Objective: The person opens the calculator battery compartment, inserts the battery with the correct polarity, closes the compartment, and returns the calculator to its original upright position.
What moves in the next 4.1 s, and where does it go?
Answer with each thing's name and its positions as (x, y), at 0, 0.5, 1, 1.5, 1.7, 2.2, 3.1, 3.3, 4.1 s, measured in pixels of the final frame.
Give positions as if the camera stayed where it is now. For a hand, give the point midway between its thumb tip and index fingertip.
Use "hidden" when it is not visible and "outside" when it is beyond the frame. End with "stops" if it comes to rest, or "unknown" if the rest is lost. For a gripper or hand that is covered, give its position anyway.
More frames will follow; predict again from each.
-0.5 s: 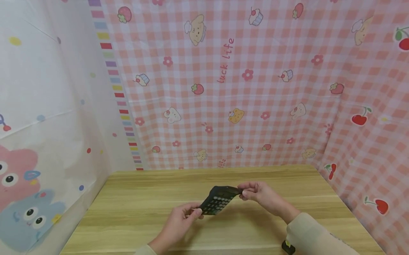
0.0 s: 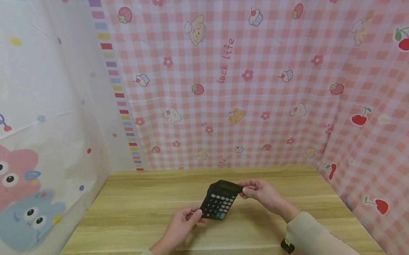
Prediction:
black desktop calculator: (220, 200) (221, 200) (222, 201) (223, 204) (224, 204) (224, 205) (226, 210) (226, 210) (222, 204)
left hand: (202, 206) (203, 207) (204, 208) (206, 211) (207, 211) (209, 212) (210, 208) (210, 207) (206, 205)

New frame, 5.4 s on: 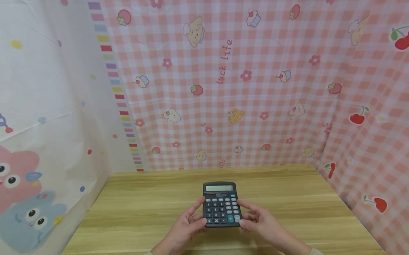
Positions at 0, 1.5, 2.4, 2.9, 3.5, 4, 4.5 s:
black desktop calculator: (222, 204) (217, 184) (218, 181) (219, 183) (219, 183) (219, 185) hidden
left hand: (205, 204) (202, 186) (204, 184) stops
right hand: (235, 207) (230, 184) (230, 181) (229, 184) (229, 186) (230, 187) unknown

